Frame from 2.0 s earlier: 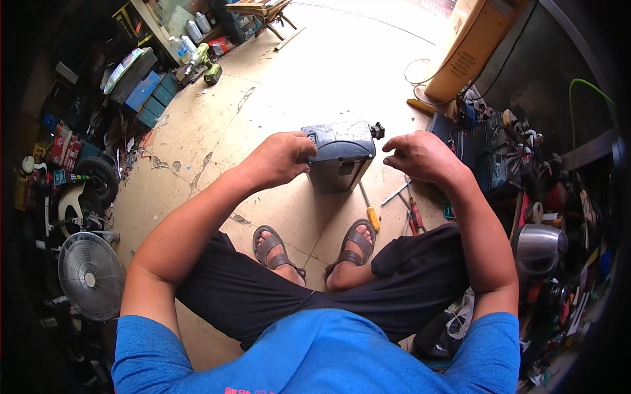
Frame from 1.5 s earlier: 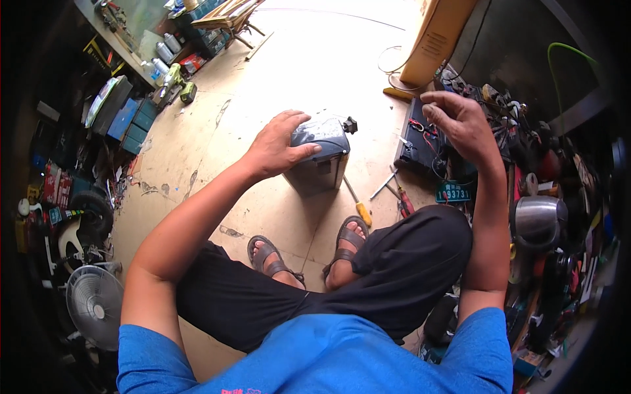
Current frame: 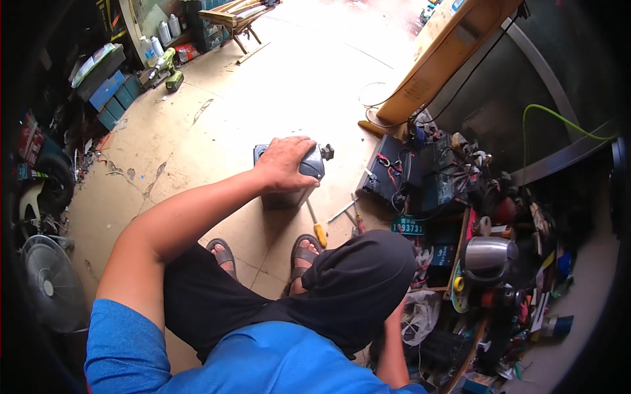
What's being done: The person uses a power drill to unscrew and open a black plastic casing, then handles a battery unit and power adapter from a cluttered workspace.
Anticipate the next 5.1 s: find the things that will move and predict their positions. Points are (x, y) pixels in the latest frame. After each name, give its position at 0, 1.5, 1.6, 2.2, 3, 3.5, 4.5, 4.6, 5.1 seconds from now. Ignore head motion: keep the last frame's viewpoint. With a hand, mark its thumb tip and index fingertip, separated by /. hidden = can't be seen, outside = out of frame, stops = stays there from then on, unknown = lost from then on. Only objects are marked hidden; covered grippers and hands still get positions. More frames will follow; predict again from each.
red and black cordless drill: hidden (373, 183) (373, 184) (373, 185) (351, 155) (352, 152) (355, 154) (345, 154) (345, 147)
right hand: (382, 287)/(390, 283) (373, 208)/(373, 191) (372, 208)/(372, 191) (373, 209)/(374, 192) (369, 181)/(369, 168) (369, 183)/(370, 169) (364, 180)/(357, 163) (368, 179)/(364, 165) (366, 174)/(359, 162)

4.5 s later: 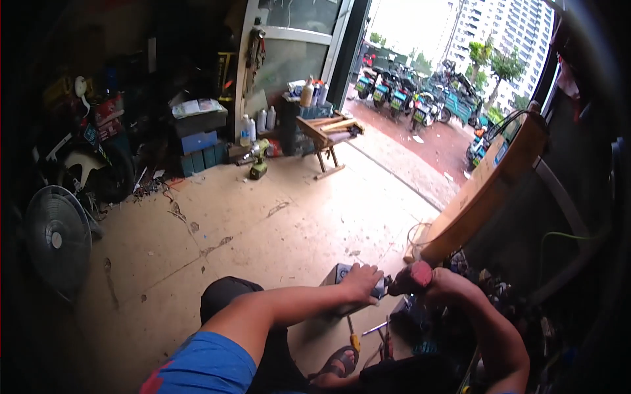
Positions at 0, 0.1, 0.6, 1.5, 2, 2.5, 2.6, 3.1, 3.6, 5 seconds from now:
red and black cordless drill: (411, 281) (403, 280) (404, 275) (404, 277) (404, 278) (404, 280) (401, 287) (424, 259) (403, 286) (387, 293)
left hand: (370, 302)/(376, 275) (365, 303)/(372, 274) (358, 299)/(367, 270) (358, 298)/(366, 270) (359, 299)/(364, 272) (358, 299)/(366, 272) (357, 301)/(367, 273) (356, 302)/(368, 267) (332, 297)/(350, 262) unknown
right hand: (414, 298)/(411, 287) (416, 298)/(414, 289) (414, 295)/(410, 287) (418, 300)/(418, 292) (418, 300)/(418, 292) (417, 298)/(419, 291) (416, 296)/(420, 290) (425, 283)/(424, 264) (393, 304)/(396, 291) (380, 310)/(384, 296)

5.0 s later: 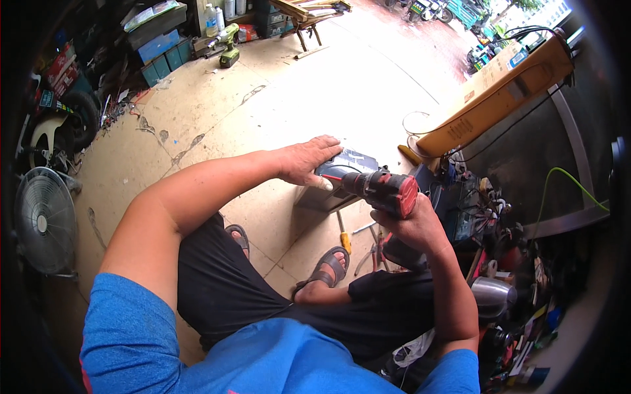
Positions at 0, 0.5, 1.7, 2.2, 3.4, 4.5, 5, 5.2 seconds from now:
dark grey battery pack: hidden (330, 183) (331, 188) (332, 188) (342, 189) (344, 180) (341, 177) (338, 176)
red and black cordless drill: (386, 192) (375, 175) (358, 147) (358, 147) (356, 148) (445, 188) (419, 261) (415, 265)
right hand: (377, 215)/(382, 195) (383, 203)/(386, 185) (368, 174)/(368, 166) (368, 174)/(369, 166) (385, 146)/(384, 141) (427, 203)/(436, 187) (375, 271)/(378, 269) (365, 275)/(368, 273)

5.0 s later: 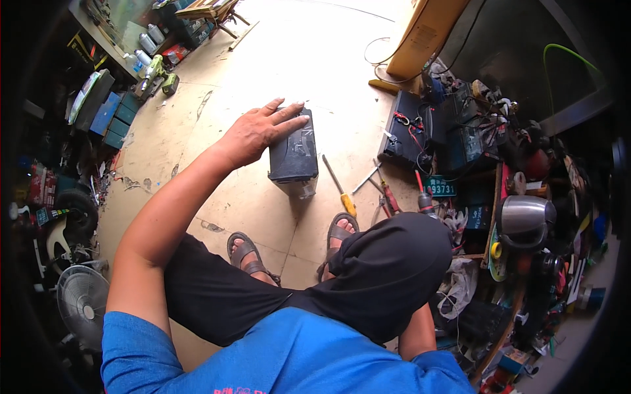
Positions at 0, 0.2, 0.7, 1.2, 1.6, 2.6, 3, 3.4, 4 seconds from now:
red and black cordless drill: (427, 205) (425, 209) (426, 226) (426, 242) (426, 253) (428, 234) (422, 229) hidden hidden
left hand: (266, 131)/(303, 116) (262, 131)/(300, 114) (265, 140)/(303, 126) (268, 180)/(305, 152) (266, 178)/(300, 150) (266, 174)/(298, 148) (256, 179)/(286, 149) (269, 182)/(302, 152) (283, 175)/(308, 150)
right hand: (386, 228)/(390, 224) (378, 236)/(381, 232) (371, 241)/(375, 237) (367, 240)/(371, 238) (405, 245)/(409, 247) (410, 231)/(420, 235) (392, 229)/(392, 227) (397, 193)/(411, 151) (321, 177)/(311, 181)

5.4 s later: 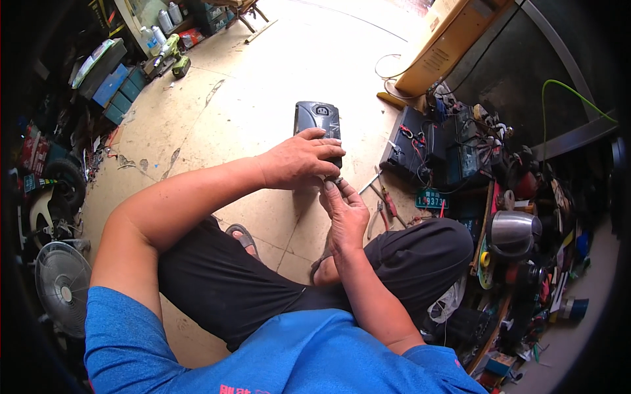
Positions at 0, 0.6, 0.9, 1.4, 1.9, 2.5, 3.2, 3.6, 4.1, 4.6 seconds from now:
small metal screw: hidden hidden hidden hidden hidden hidden (255, 162) (257, 153) (289, 97) (317, 130)
left hand: (320, 182)/(335, 175) (322, 182)/(337, 175) (321, 182)/(339, 175) (300, 111)/(304, 86) (262, 133)/(261, 124) (243, 171)/(240, 171) (253, 161)/(251, 161) (256, 153)/(256, 154) (287, 98)/(286, 92) (318, 138)/(311, 129)
right hand: (330, 183)/(333, 176) (347, 184)/(345, 174) (355, 183)/(352, 169) (357, 148)/(363, 139) (324, 162)/(321, 111) (324, 164)/(321, 114) (325, 166)/(318, 114) (327, 174)/(318, 118) (325, 156)/(321, 117) (324, 130)/(320, 128)

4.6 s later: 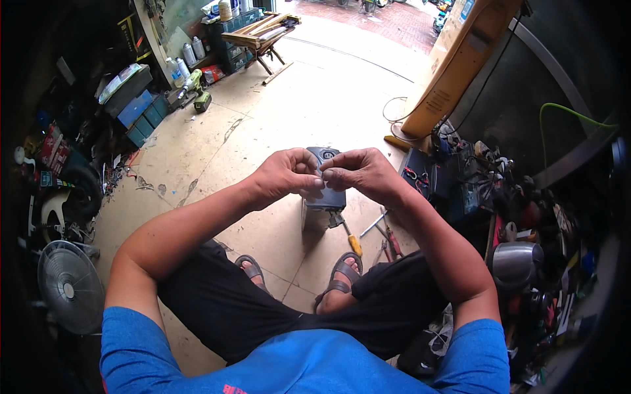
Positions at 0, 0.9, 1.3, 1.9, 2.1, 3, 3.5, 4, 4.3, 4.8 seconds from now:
dark grey battery pack: (323, 192) (323, 192) (323, 192) (323, 192) (317, 187) (301, 185) (297, 188) stops
small metal screw: (321, 172) (324, 169) (325, 171) (352, 175) (346, 181) (313, 200) (293, 198) hidden hidden hidden
left hand: (321, 179)/(317, 171) (322, 175)/(319, 168) (325, 176)/(321, 168) (299, 168)/(293, 157) (315, 187)/(302, 172) (304, 175)/(310, 154) stops
right hand: (327, 172)/(325, 170) (329, 167)/(328, 165) (332, 168)/(328, 169) (351, 171)/(352, 177) (345, 180)/(345, 188) (314, 194)/(316, 198) (297, 201)/(296, 196) (297, 201)/(294, 196) (296, 203)/(292, 200) (297, 203)/(293, 202)

